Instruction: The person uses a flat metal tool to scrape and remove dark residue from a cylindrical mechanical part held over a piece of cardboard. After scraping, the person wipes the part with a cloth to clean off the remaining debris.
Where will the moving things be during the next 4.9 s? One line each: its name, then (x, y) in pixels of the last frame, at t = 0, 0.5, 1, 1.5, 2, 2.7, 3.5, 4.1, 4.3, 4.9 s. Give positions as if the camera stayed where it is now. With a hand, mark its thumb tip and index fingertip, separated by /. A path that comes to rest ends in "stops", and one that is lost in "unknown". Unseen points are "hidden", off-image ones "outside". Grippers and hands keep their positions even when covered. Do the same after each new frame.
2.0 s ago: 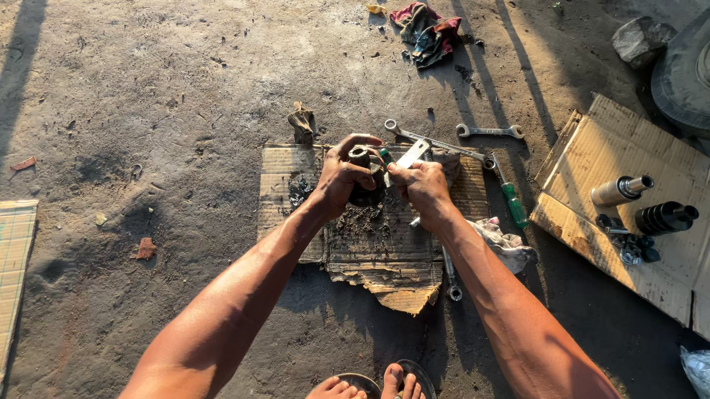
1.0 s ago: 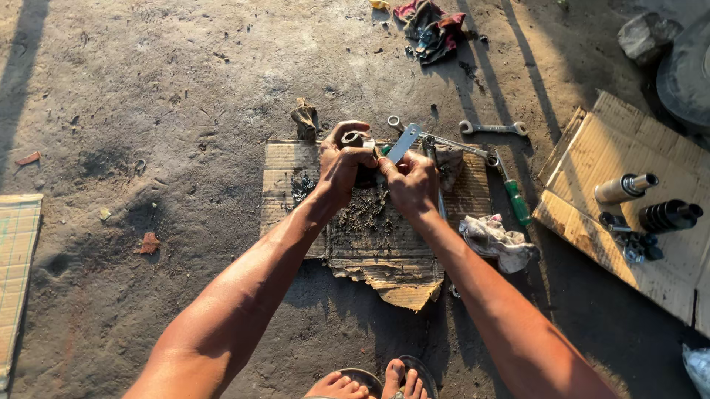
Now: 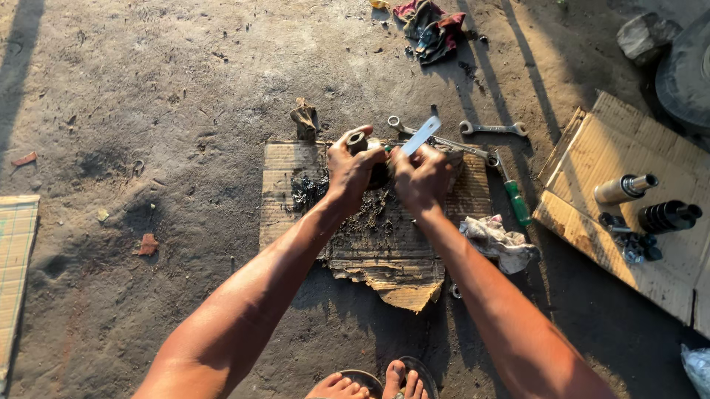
black ribbed cylindrical part: (368, 158) (373, 165) (372, 163) (372, 155) (373, 155) (368, 156) (350, 170) (356, 171) stops
flat metal scraper blade: (417, 140) (419, 140) (420, 144) (416, 136) (418, 130) (407, 143) (417, 139) (410, 159) stops
left hand: (383, 153)/(371, 129) (391, 163)/(387, 151) (387, 160)/(385, 156) (390, 146)/(371, 140) (392, 143)/(368, 141) (386, 142)/(359, 141) (339, 149)/(366, 146) (347, 145)/(369, 144) (354, 145)/(372, 142) (352, 148)/(369, 144)
right hand: (398, 148)/(399, 156) (401, 151)/(403, 159) (401, 156)/(399, 165) (396, 147)/(401, 162) (399, 143)/(401, 155) (394, 155)/(397, 165) (397, 145)/(404, 140) (396, 160)/(397, 156) (398, 159)/(398, 161) (394, 152)/(388, 155)

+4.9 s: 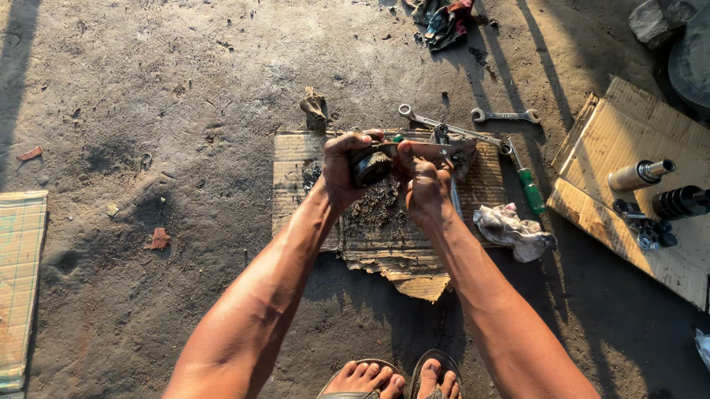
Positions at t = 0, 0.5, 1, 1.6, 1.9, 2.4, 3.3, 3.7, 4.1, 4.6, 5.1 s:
flat metal scraper blade: (422, 149) (422, 150) (417, 142) (403, 144) (414, 136) (416, 136) (425, 136) (425, 138) (424, 137) (406, 141) (411, 138)
left hand: (363, 138)/(381, 133) (369, 141)/(382, 137) (371, 134)/(380, 134) (382, 142)/(384, 147) (370, 134)/(374, 135) (373, 135)/(375, 138) (377, 133)/(386, 139) (371, 131)/(381, 130) (370, 130)/(385, 132) (381, 135)/(384, 141) (375, 131)/(380, 132)
right hand: (407, 141)/(400, 145) (406, 152)/(407, 152) (402, 148)/(402, 143) (389, 154)/(390, 151) (399, 142)/(397, 141) (405, 144)/(402, 136) (411, 144)/(412, 139) (410, 145)/(411, 140) (407, 143)/(409, 142) (386, 151)/(389, 145) (389, 145)/(392, 141)

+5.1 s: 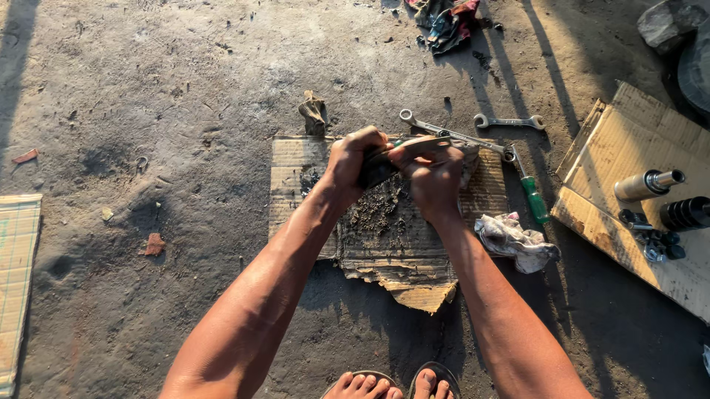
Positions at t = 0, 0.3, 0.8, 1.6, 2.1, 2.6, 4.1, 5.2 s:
black ribbed cylindrical part: (376, 167) (379, 166) (383, 161) (381, 160) (387, 154) (387, 153) (379, 159) (368, 154)
flat metal scraper blade: (415, 146) (424, 141) (438, 139) (431, 142) (441, 141) (442, 136) (426, 138) (422, 124)
left hand: (379, 137)/(384, 138) (377, 133)/(386, 139) (384, 142)/(395, 145) (387, 141)/(395, 138) (385, 124)/(395, 131) (383, 121)/(395, 128) (381, 125)/(389, 136) (373, 142)/(371, 130)
right hand: (393, 153)/(396, 149) (404, 145)/(403, 143) (418, 146)/(421, 145) (408, 151)/(410, 148) (423, 145)/(426, 141) (426, 143)/(426, 136) (402, 143)/(405, 142) (396, 136)/(404, 153)

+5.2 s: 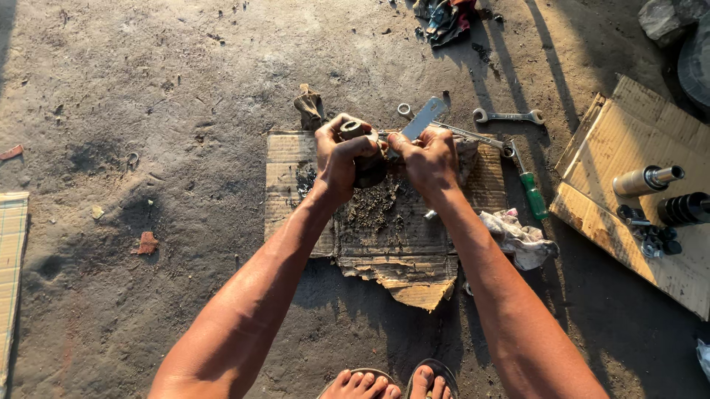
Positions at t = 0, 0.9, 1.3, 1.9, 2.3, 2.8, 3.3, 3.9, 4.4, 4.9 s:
black ribbed cylindrical part: (364, 154) (363, 147) (367, 154) (366, 148) (366, 147) (362, 148) (365, 163) (366, 167) (375, 157) (367, 170)
flat metal scraper blade: (418, 123) (414, 132) (416, 133) (423, 125) (416, 136) (424, 126) (433, 131) (433, 135) (438, 129) (434, 135)
left hand: (369, 143)/(367, 130) (377, 131)/(361, 128) (371, 135)/(357, 130) (382, 136)/(368, 119) (389, 137)/(370, 125) (382, 133)/(360, 126) (364, 133)/(358, 138) (350, 138)/(364, 137) (375, 151)/(372, 121) (371, 139)/(383, 141)
right hand: (393, 136)/(400, 153) (386, 140)/(393, 156) (392, 143)/(397, 157) (392, 134)/(397, 150) (400, 146)/(400, 155) (398, 136)/(398, 148) (410, 129)/(405, 143) (412, 134)/(405, 145) (418, 132)/(411, 142) (420, 133)/(413, 142)

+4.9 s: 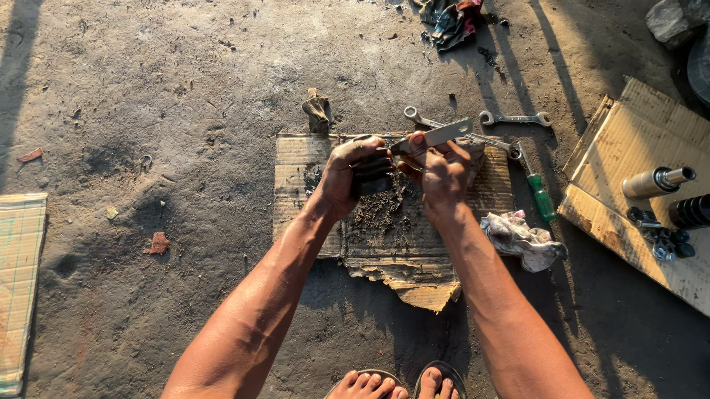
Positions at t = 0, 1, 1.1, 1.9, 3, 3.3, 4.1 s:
black ribbed cylindrical part: (369, 172) (381, 170) (383, 172) (379, 167) (381, 176) (382, 175) (390, 171)
left hand: (373, 141)/(385, 144) (376, 129)/(387, 142) (379, 132)/(390, 142) (378, 130)/(389, 146) (377, 139)/(397, 142) (379, 136)/(401, 144) (385, 132)/(405, 146)
right hand: (421, 135)/(414, 144) (410, 140)/(411, 143) (410, 148)/(411, 144) (416, 136)/(418, 128) (393, 145)/(395, 139) (404, 137)/(405, 134) (412, 143)/(411, 136)

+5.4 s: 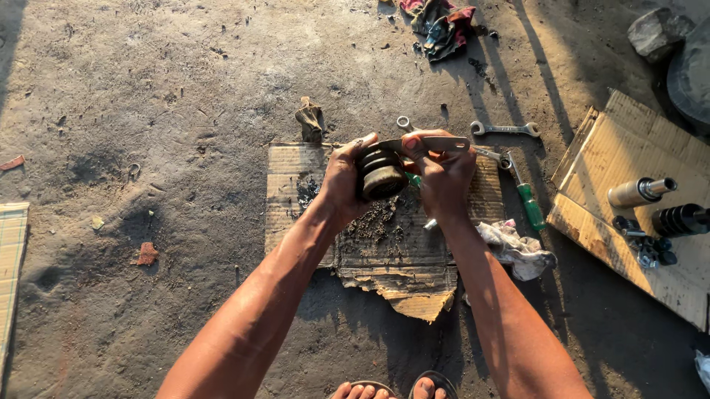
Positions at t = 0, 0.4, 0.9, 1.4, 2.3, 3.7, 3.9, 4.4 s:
flat metal scraper blade: (427, 144) (436, 142) (433, 144) (415, 149) (436, 154) (421, 157) (438, 154) (433, 151)
left hand: (369, 134)/(389, 144) (371, 134)/(394, 145) (377, 138)/(397, 149) (374, 139)/(391, 150) (379, 140)/(397, 155) (381, 148)/(396, 159) (368, 137)/(387, 148) (371, 137)/(391, 151)
right hand: (407, 140)/(408, 138) (420, 137)/(418, 138) (412, 142)/(414, 141) (394, 150)/(397, 149) (414, 154)/(416, 151) (400, 158)/(400, 156) (422, 155)/(421, 153) (411, 150)/(412, 149)

